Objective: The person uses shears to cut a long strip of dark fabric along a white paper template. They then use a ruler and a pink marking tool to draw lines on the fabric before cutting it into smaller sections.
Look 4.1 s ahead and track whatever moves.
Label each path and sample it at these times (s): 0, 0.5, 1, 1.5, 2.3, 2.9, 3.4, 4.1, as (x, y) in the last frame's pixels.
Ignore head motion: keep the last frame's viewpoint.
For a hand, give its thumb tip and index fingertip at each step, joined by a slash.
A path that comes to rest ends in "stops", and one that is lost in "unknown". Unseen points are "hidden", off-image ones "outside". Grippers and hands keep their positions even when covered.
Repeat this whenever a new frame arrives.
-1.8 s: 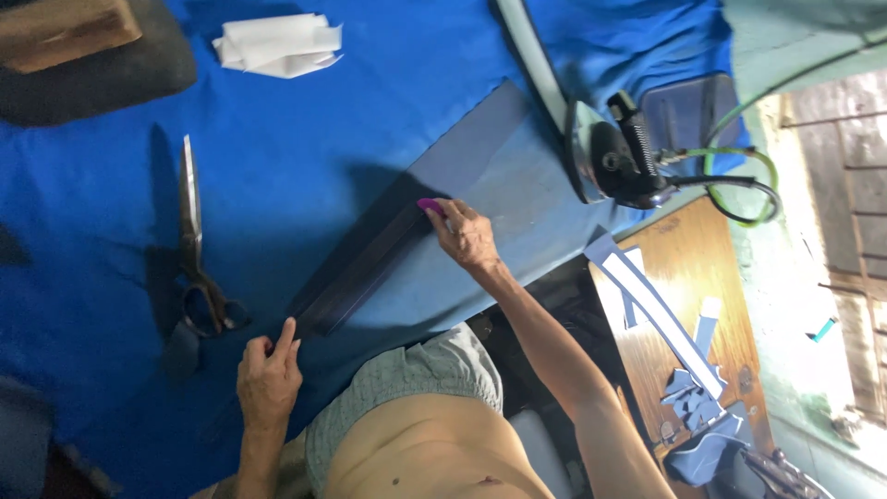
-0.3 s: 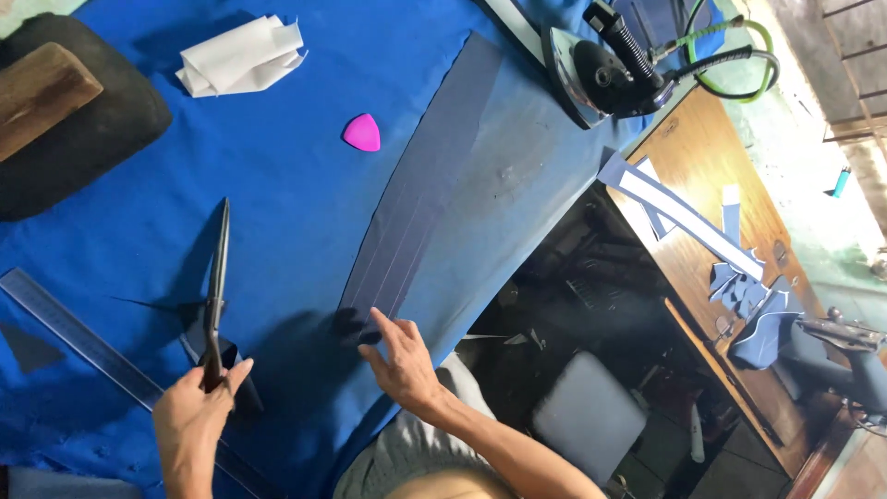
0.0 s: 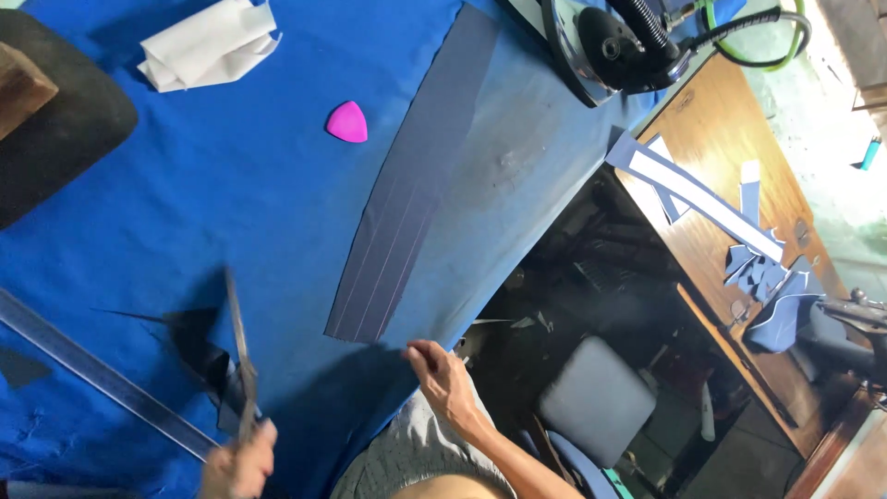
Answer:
large metal tailor's shears: (245, 371) (336, 446) (349, 424) (349, 428) (347, 428) (353, 422) (353, 415) (360, 405)
left hand: (269, 422)/(272, 444) outside (339, 479)/(335, 493) (338, 480)/(332, 498) (333, 482)/outside (342, 473)/(336, 492) (345, 467)/(338, 484) (349, 457)/(346, 473)
right hand: (411, 350)/(407, 345) (413, 352)/(404, 350) (405, 350)/(396, 352) (405, 350)/(396, 352) (403, 345)/(396, 347) (390, 332)/(385, 334) stops

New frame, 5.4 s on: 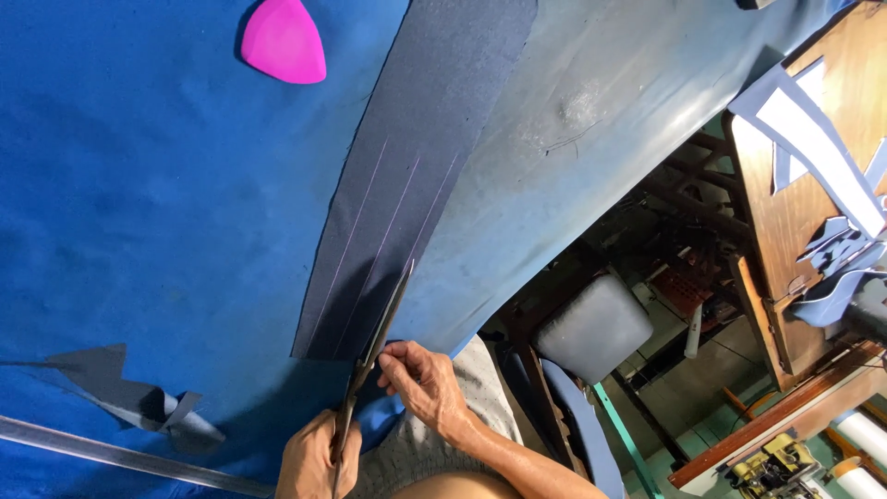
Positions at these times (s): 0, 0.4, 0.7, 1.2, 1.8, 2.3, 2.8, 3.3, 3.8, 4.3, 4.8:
large metal tailor's shears: (363, 367) (368, 352) (377, 336) (382, 323) (388, 309) (369, 340) (297, 458) (311, 420) (315, 420) (316, 419) (319, 411)
long dark fabric strip with chalk lines: (427, 132) (427, 132) (427, 132) (427, 132) (427, 132) (427, 132) (427, 132) (431, 141) (434, 148) stops
left hand: (353, 422)/(342, 449) (357, 410)/(349, 434) (368, 393)/(360, 416) (376, 381)/(369, 398) (378, 366)/(373, 387) (352, 406)/(355, 408) (300, 483)/(308, 488) (304, 475)/(301, 480) (306, 475)/(303, 483) (304, 474)/(301, 488) (310, 468)/(306, 481)
right hand: (385, 358)/(379, 361) (385, 358)/(382, 361) (385, 357)/(381, 360) (387, 355)/(383, 361) (389, 354)/(383, 362) (384, 355)/(375, 358) (358, 403)/(341, 413) (373, 365)/(362, 359) (358, 373)/(357, 368) stops

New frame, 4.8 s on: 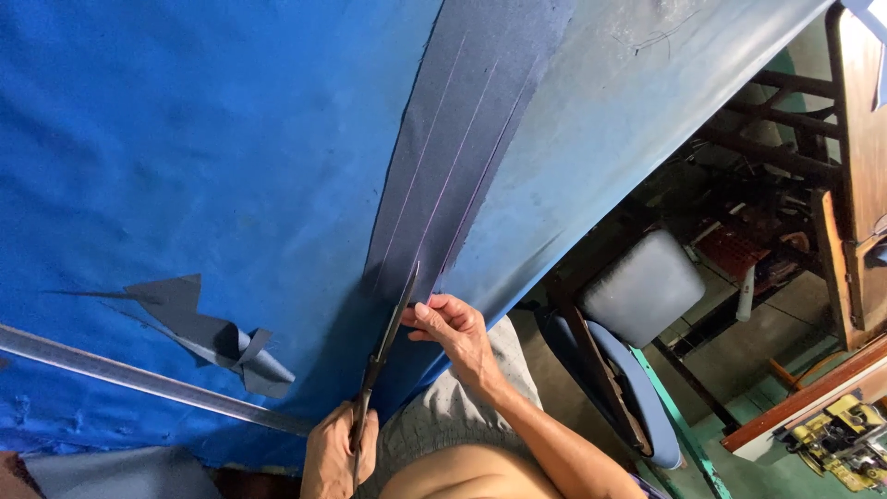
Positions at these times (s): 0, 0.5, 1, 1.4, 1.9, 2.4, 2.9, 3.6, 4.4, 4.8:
large metal tailor's shears: (376, 360) (378, 351) (387, 335) (390, 327) (397, 309) (407, 288) (413, 269) (421, 248) (399, 296) (345, 417)
long dark fabric strip with chalk lines: (491, 76) (487, 73) (485, 71) (481, 73) (481, 72) (482, 72) (483, 71) (484, 63) stops
left hand: (371, 413)/(367, 427) (375, 404)/(367, 423) (384, 387)/(377, 407) (387, 377)/(382, 399) (396, 360)/(389, 383) (403, 340)/(402, 358) (410, 320)/(410, 340) (421, 300)/(421, 318) (398, 348)/(395, 360) (361, 427)/(354, 428)
right hand: (421, 311)/(418, 310) (419, 313)/(413, 312) (420, 311)/(414, 311) (422, 309)/(414, 311) (423, 310)/(408, 310) (425, 308)/(408, 314) (425, 309)/(408, 314) (427, 302)/(407, 317) (421, 314)/(399, 322) (410, 339)/(408, 355)

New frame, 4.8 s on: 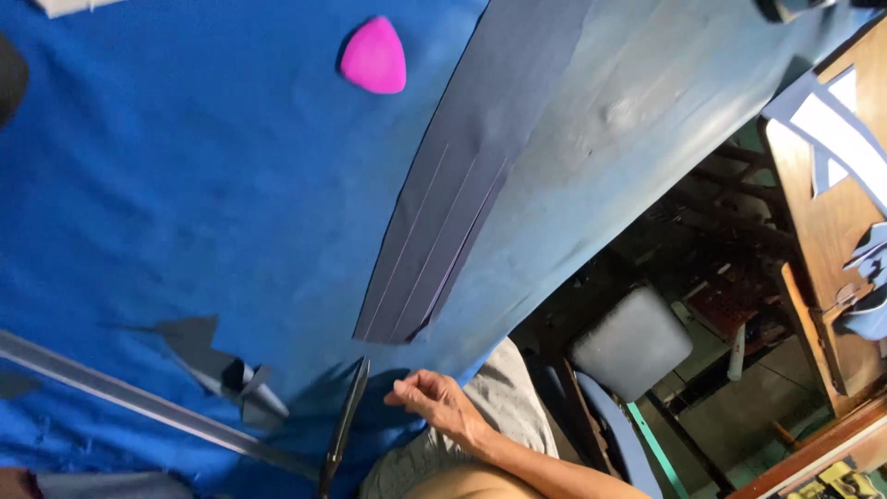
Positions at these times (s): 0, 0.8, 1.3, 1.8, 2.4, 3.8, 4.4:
large metal tailor's shears: (334, 453) (345, 409) (346, 407) (345, 407) (347, 394) (365, 358) (372, 342)
long dark fabric strip with chalk lines: (478, 146) (478, 166) (478, 168) (479, 167) (475, 165) (477, 154) (478, 156)
left hand: (348, 464)/(341, 464) (339, 458)/(335, 463) (338, 454)/(333, 468) (338, 455)/(332, 473) (342, 444)/(335, 469) (363, 406)/(358, 427) (370, 391)/(364, 412)
right hand: (398, 382)/(395, 396) (392, 352)/(391, 341) (387, 353)/(385, 349) (386, 351)/(383, 350) (386, 354)/(384, 352) (386, 347)/(373, 355) (386, 349)/(375, 362)

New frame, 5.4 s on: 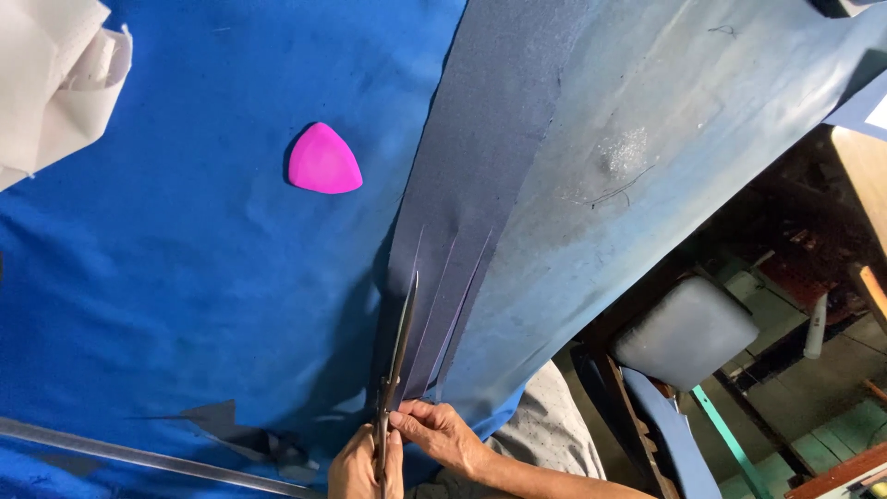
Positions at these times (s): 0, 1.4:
large metal tailor's shears: (389, 380) (392, 358)
left hand: (394, 431)/(396, 428) (400, 409)/(396, 424)

